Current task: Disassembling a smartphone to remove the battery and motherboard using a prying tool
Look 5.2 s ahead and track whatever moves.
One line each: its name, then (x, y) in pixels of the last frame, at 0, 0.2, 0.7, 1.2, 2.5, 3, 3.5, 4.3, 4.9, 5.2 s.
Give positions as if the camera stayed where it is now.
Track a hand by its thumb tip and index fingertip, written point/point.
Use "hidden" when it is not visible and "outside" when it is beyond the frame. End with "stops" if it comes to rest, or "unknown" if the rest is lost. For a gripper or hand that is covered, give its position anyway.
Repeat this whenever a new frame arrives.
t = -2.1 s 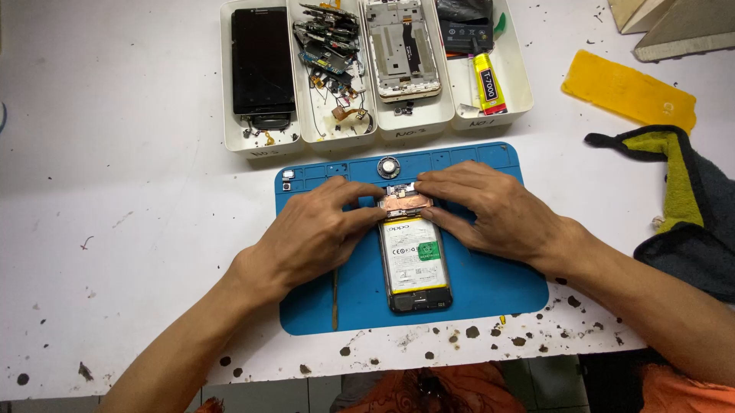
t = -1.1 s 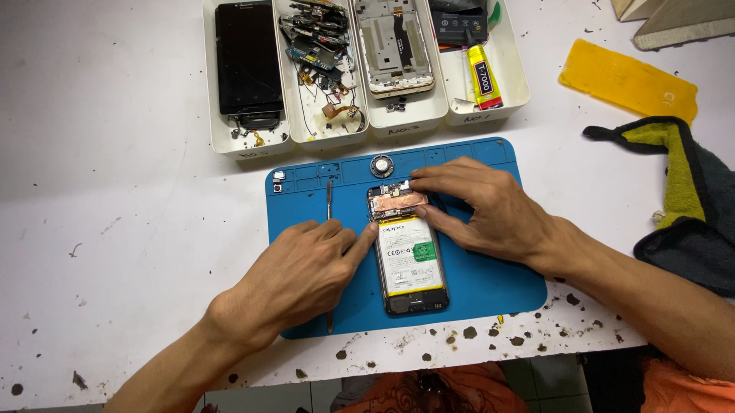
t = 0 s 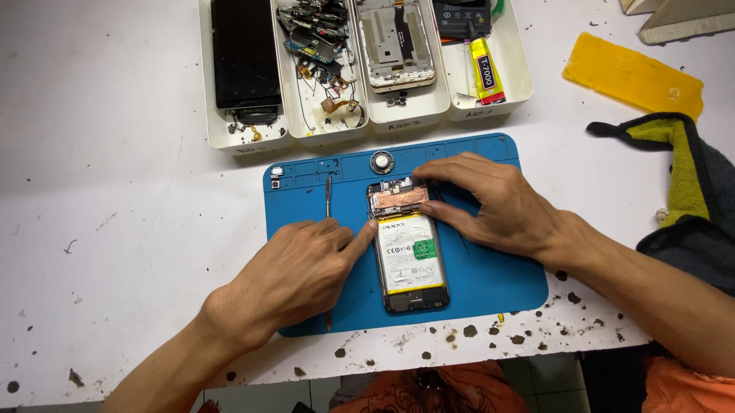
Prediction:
left hand: (340, 248)/(373, 225) (338, 249)/(372, 223) (347, 240)/(377, 215) (350, 240)/(379, 218) (341, 251)/(371, 226) (339, 258)/(369, 232) (334, 259)/(367, 231) (335, 260)/(365, 233) (335, 266)/(372, 223) (335, 268)/(372, 223)
right hand: (424, 200)/(411, 173) (423, 202)/(412, 174) (423, 202)/(412, 174) (424, 201)/(412, 177) (422, 200)/(411, 176) (424, 198)/(413, 173) (423, 198)/(415, 182) (421, 194)/(415, 182) (421, 208)/(424, 185) (423, 207)/(423, 185)

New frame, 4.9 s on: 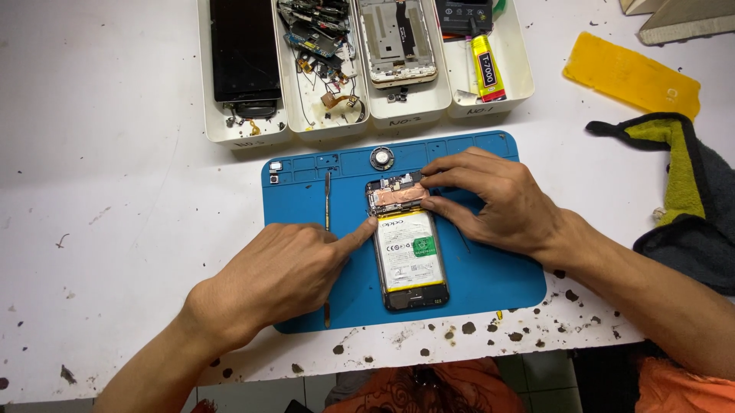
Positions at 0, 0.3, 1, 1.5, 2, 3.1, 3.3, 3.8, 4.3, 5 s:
left hand: (335, 263)/(372, 220) (335, 265)/(372, 220) (336, 263)/(372, 220) (339, 259)/(372, 219) (340, 257)/(373, 220) (364, 240)/(375, 217) (356, 237)/(363, 220) (373, 225)/(375, 209) (379, 207)/(368, 204) (381, 209)/(366, 207)

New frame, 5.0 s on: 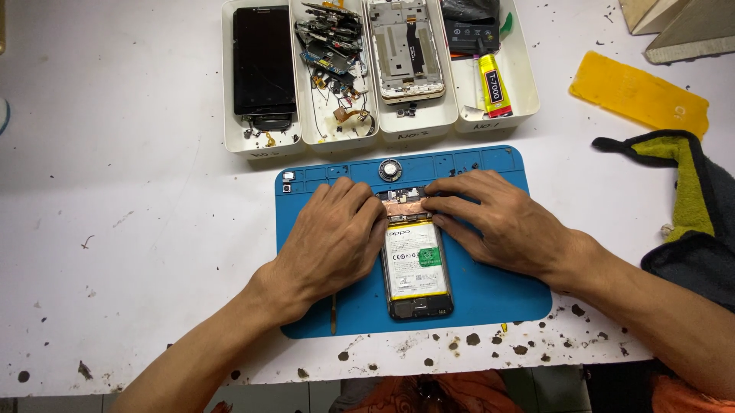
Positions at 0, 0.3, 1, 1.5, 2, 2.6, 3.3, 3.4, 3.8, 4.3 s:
thin metal prying tool: (334, 312) (334, 312) (335, 258) (333, 254) (344, 282) (356, 291) (446, 135) (444, 134) (433, 148) (421, 157)
left hand: (387, 219)/(374, 217) (386, 223)/(374, 215) (344, 232)/(314, 249) (331, 228)/(319, 250) (350, 245)/(341, 264) (369, 239)/(355, 257) (359, 244)/(353, 247) (360, 256)/(355, 253) (399, 323)/(394, 280) (398, 323)/(394, 279)
right hand: (433, 223)/(422, 203) (433, 223)/(421, 203) (460, 206)/(447, 173) (452, 195)/(440, 177) (411, 259)/(393, 258) (362, 293)/(357, 287) (413, 159)/(411, 147) (413, 157)/(411, 144) (411, 177)/(400, 159) (407, 180)/(398, 163)

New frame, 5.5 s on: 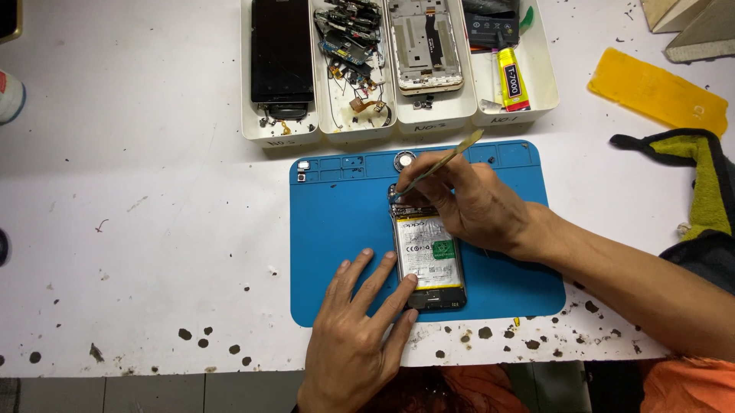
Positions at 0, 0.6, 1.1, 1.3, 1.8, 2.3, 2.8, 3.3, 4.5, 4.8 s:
motherboard with copper shield: (413, 203) (413, 203) (413, 203) (413, 203) (413, 203) (413, 203) (413, 203) (429, 202) (436, 207) (436, 209)
thin metal prying tool: (438, 165) (444, 148) (440, 151) (434, 156) (418, 171) (433, 160) (466, 125) (470, 120) (491, 98) (483, 94)
left hand: (416, 315)/(412, 274) (400, 321)/(402, 274) (403, 308)/(406, 274) (403, 308)/(406, 274) (401, 307)/(406, 272) (402, 308)/(405, 272) (368, 234)/(372, 208) (396, 219)/(401, 192) (414, 211)/(393, 206) (422, 213)/(394, 209)
right hand: (421, 184)/(414, 173) (425, 172)/(417, 154) (422, 175)/(411, 155) (417, 178)/(408, 158) (407, 190)/(398, 171) (417, 178)/(416, 172) (443, 147)/(439, 140) (453, 138)/(440, 120) (476, 111)/(467, 95) (472, 108)/(453, 94)

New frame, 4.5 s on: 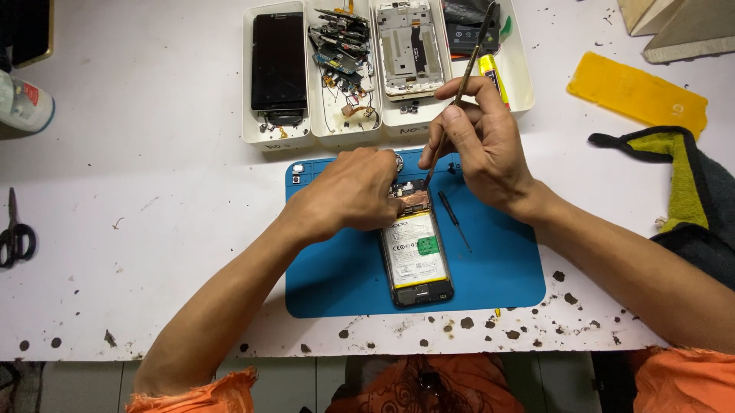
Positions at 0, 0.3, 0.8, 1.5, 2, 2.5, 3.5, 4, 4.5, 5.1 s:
opened black smartphone: (415, 243) (414, 246) (412, 245) (419, 245) (391, 248) (382, 241) stops
thin metal prying tool: (458, 100) (453, 97) (437, 130) (432, 156) (408, 173) (444, 105) (507, 137) (502, 160) (487, 180) (468, 185)
left hand: (398, 207)/(376, 201) (403, 208)/(379, 205) (403, 206)/(397, 192) (413, 244)/(408, 200) (380, 223)/(388, 199) (375, 214)/(384, 201) (372, 211)/(382, 201) (371, 211)/(383, 190) stops
right hand: (445, 112)/(438, 98) (443, 109)/(428, 97) (408, 159)/(421, 151) (407, 197)/(404, 166) (388, 185)/(376, 185) (433, 112)/(407, 138) (450, 167)/(454, 150) (442, 181)/(447, 171) (429, 198)/(428, 199) (427, 198)/(422, 202)

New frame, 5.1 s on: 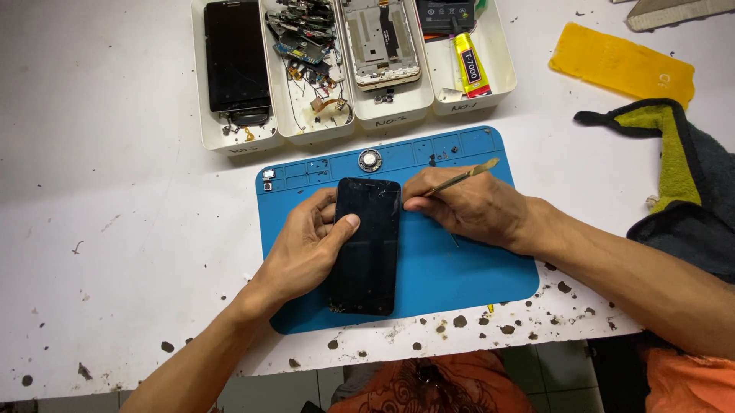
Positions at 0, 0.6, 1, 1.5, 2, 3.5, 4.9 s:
opened black smartphone: (365, 247) (365, 246) (368, 246) (372, 247) (376, 249) (402, 235) (398, 241)
thin metal prying tool: (452, 181) (460, 143) (412, 167) (409, 171) (403, 178) (412, 177) (404, 250)
left hand: (355, 216)/(365, 195) (352, 220)/(363, 197) (356, 219)/(365, 195) (359, 222)/(368, 194) (360, 227)/(370, 197) (411, 252)/(399, 188) (371, 242)/(380, 203)
right hand: (409, 198)/(405, 203) (441, 155)/(420, 171) (416, 202)/(413, 208) (416, 204)/(412, 209) (421, 206)/(424, 219) (398, 229)/(407, 185) (430, 320)/(399, 235)

